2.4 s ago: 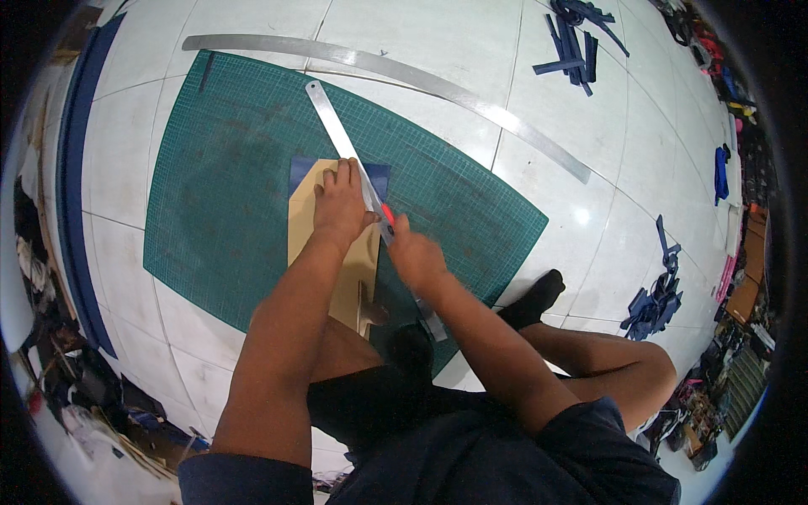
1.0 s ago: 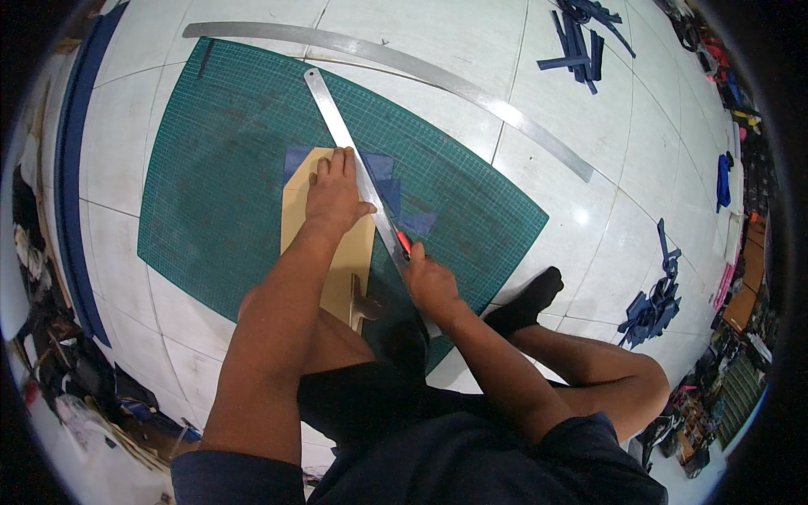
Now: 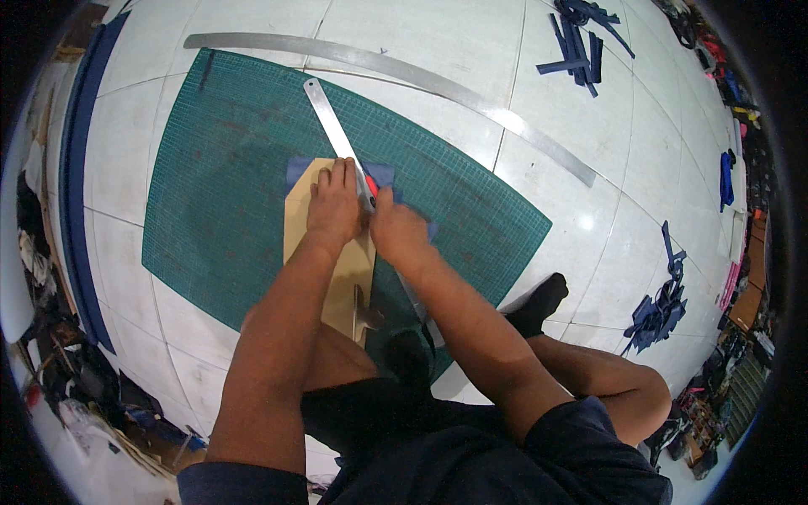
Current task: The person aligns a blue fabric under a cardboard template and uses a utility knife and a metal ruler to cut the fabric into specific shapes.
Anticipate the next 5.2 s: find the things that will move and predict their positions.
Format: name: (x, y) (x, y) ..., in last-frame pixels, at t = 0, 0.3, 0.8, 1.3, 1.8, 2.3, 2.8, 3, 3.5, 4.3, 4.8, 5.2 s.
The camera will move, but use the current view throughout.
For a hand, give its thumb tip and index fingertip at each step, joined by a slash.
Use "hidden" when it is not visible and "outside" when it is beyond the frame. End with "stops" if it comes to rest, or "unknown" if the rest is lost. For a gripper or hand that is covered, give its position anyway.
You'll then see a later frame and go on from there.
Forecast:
red utility knife: (371, 186) (402, 247) (378, 192) (384, 205) (392, 212) (376, 192) (400, 231) (378, 192) (391, 225) (373, 188) (399, 241) (389, 204)
left hand: (359, 201)/(348, 167) (373, 219)/(348, 167) (368, 213)/(346, 167) (367, 212)/(348, 168) (373, 215)/(348, 165) (365, 208)/(347, 166) (371, 219)/(345, 165) (367, 212)/(348, 166) (367, 215)/(346, 165) (359, 206)/(346, 163) (373, 220)/(346, 164) (369, 217)/(345, 165)
right hand: (378, 211)/(386, 201) (411, 264)/(415, 261) (383, 222)/(393, 214) (393, 232)/(396, 226) (399, 245)/(406, 238) (388, 221)/(392, 214) (408, 257)/(414, 249) (386, 221)/(393, 214) (404, 248)/(406, 241) (382, 215)/(387, 206) (410, 265)/(414, 258) (397, 235)/(404, 227)

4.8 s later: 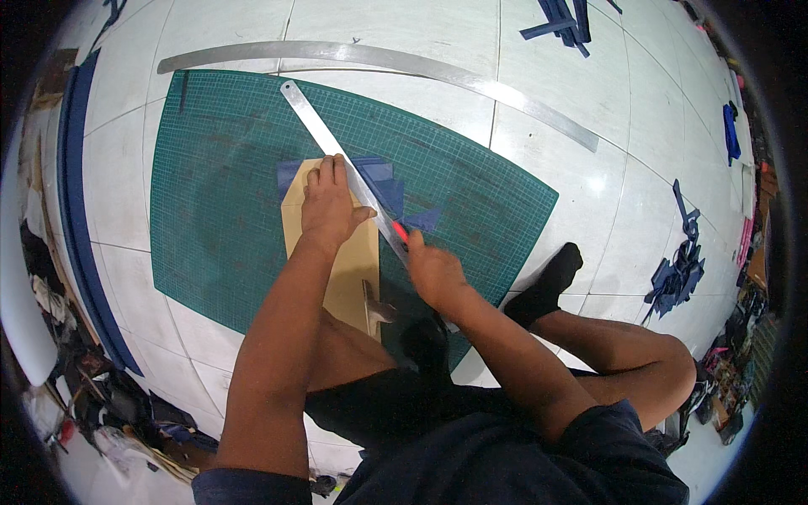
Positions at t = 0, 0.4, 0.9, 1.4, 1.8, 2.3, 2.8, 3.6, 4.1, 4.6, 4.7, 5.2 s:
red utility knife: (399, 231) (382, 195) (372, 191) (388, 207) (411, 204) (370, 147) (389, 106) (430, 196) (421, 224) (494, 112) (512, 34) (411, 27)
short metal ruler: (367, 199) (364, 198) (366, 200) (368, 200) (367, 203) (370, 200) (362, 200) (361, 202) (368, 196) (402, 89) (400, 50) (335, 105)
bunch of blue fabric offcuts: (385, 184) (385, 184) (385, 184) (385, 184) (385, 184) (443, 170) (418, 145) (554, 17) stops
left hand: (370, 213)/(334, 162) (365, 211)/(333, 162) (367, 209)/(338, 161) (367, 213)/(332, 162) (367, 211)/(332, 164) (367, 194)/(348, 165) (360, 199)/(341, 165) (356, 200)/(339, 167) (361, 187)/(347, 162) (344, 176)/(339, 162) stops
right hand: (414, 254)/(417, 247) (395, 226)/(402, 217) (388, 222)/(390, 212) (401, 237)/(406, 230) (413, 233)/(422, 226) (387, 162)/(390, 149) (408, 134)/(410, 115) (445, 204)/(442, 185) (407, 247)/(430, 231) (465, 141)/(489, 130) (487, 80)/(518, 64) (424, 69)/(435, 46)

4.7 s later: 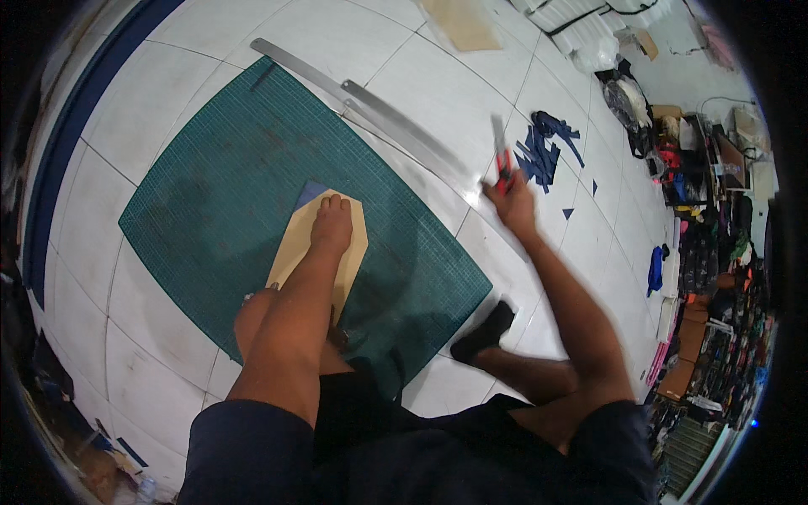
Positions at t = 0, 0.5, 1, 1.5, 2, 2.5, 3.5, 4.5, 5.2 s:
red utility knife: (502, 164) (448, 137) (358, 165) (377, 172) (383, 169) (386, 174) (388, 176) (391, 180) (345, 169)
short metal ruler: (432, 148) (377, 161) (348, 192) (327, 202) stops
left hand: (353, 214)/(349, 203) (354, 216)/(345, 205) (339, 235)/(318, 234) (336, 226)/(313, 234) (339, 224)/(314, 233) (339, 224)/(314, 233) (337, 225)/(311, 234) (336, 225)/(307, 234) (331, 219)/(304, 230)
right hand: (476, 187)/(497, 184) (444, 166)/(454, 155) (367, 181)/(370, 165) (384, 174)/(376, 161) (388, 173)/(380, 161) (391, 175)/(382, 164) (391, 176)/(373, 168) (386, 178)/(388, 166) (357, 176)/(353, 164)

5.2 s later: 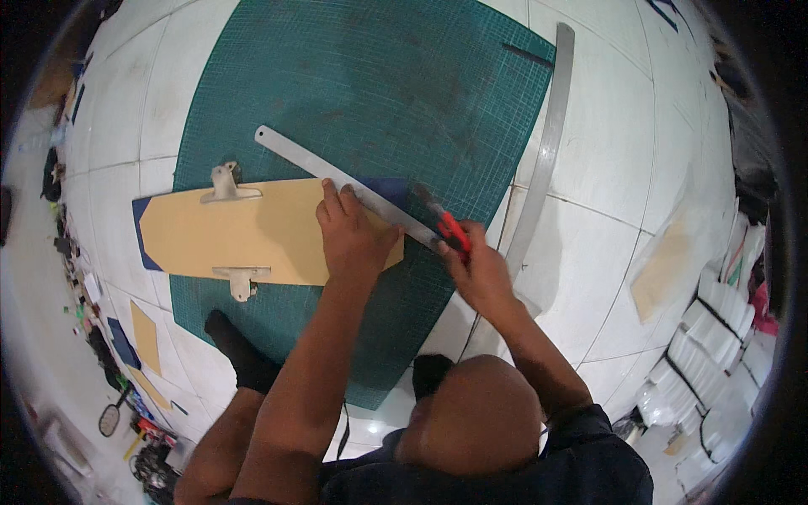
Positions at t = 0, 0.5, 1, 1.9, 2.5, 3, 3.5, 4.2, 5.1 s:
red utility knife: (449, 225) (391, 195) (398, 200) (387, 195) (462, 236) (387, 193) (457, 240) (387, 196) (398, 193)
left hand: (382, 225)/(356, 195) (395, 217)/(362, 187) (407, 224)/(359, 187) (400, 224)/(357, 186) (407, 227)/(374, 201) (401, 227)/(377, 203) (407, 232)/(360, 191) (407, 228)/(360, 192) (400, 223)/(349, 191)
right hand: (445, 247)/(460, 232) (410, 224)/(417, 207) (423, 228)/(424, 209) (409, 218)/(412, 204) (488, 258)/(487, 244) (411, 220)/(416, 205) (481, 260)/(481, 249) (411, 220)/(412, 205) (422, 221)/(426, 205)

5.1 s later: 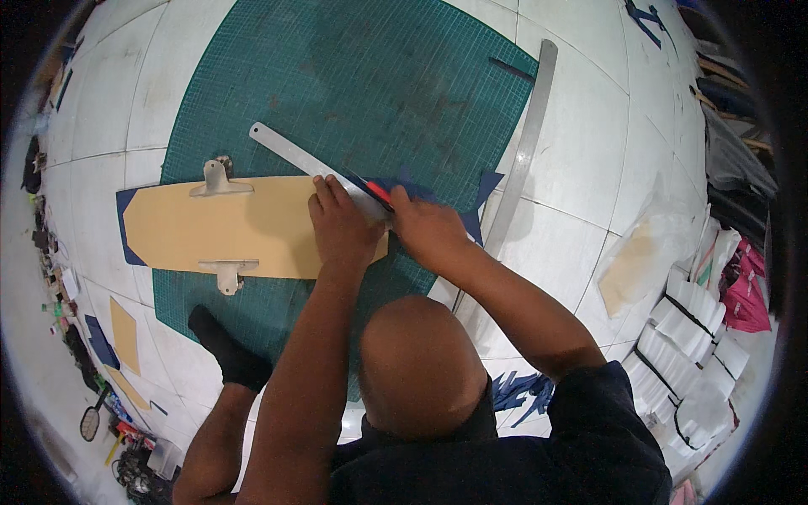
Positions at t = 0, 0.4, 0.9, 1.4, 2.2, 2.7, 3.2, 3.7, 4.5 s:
red utility knife: (377, 192) (380, 194) (429, 237) (369, 197) (430, 236) (369, 197) (435, 241) (403, 221) (358, 170)
left hand: (377, 221)/(328, 190) (389, 218)/(346, 184) (396, 208)/(345, 164) (373, 210)/(323, 184) (380, 226)/(321, 185) (380, 218)/(320, 182) (382, 202)/(316, 164) (385, 200)/(323, 161) (376, 218)/(325, 175)
right hand: (400, 219)/(404, 203) (403, 215)/(403, 206) (456, 259)/(454, 243) (391, 221)/(391, 204) (454, 257)/(450, 241) (392, 221)/(392, 204) (460, 260)/(458, 246) (425, 244)/(427, 233) (385, 185)/(388, 176)

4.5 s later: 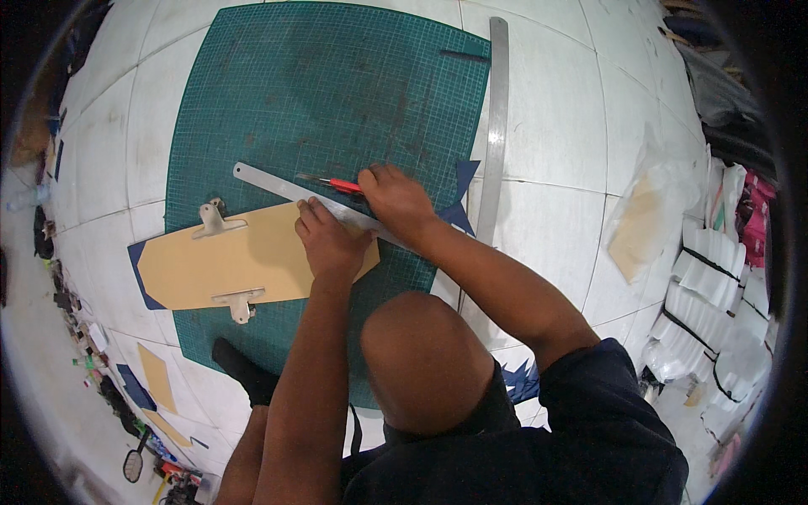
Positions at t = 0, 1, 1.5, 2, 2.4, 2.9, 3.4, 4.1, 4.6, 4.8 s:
red utility knife: (342, 186) (421, 190) (427, 222) (527, 261) (452, 252) (511, 271) (521, 294) (517, 288) stops
short metal ruler: (372, 226) (384, 233) (386, 231) (399, 222) (403, 231) (495, 209) (513, 246) (519, 241) stops
cardboard template clipped to blue fabric: (247, 256) (247, 256) (247, 256) (247, 256) (247, 256) (268, 268) (269, 263) (268, 250) (261, 249) (256, 246)
few blue fabric triangles: (460, 196) (444, 206) (453, 233) (515, 329) (538, 345) stops
left hand: (370, 228)/(315, 196) (364, 225)/(314, 188) (356, 221)/(315, 193) (336, 210)/(307, 186) (331, 230)/(315, 204) (354, 234)/(368, 214) (352, 227)/(364, 215) (332, 213)/(345, 194) (328, 211)/(339, 191) (322, 205)/(333, 185)
right hand: (370, 195)/(371, 185) (417, 219)/(440, 192) (433, 235)/(443, 223) (509, 281)/(525, 270) (441, 276)/(465, 261) (487, 277)/(502, 280) (501, 294)/(509, 305) (507, 293)/(520, 297) stops

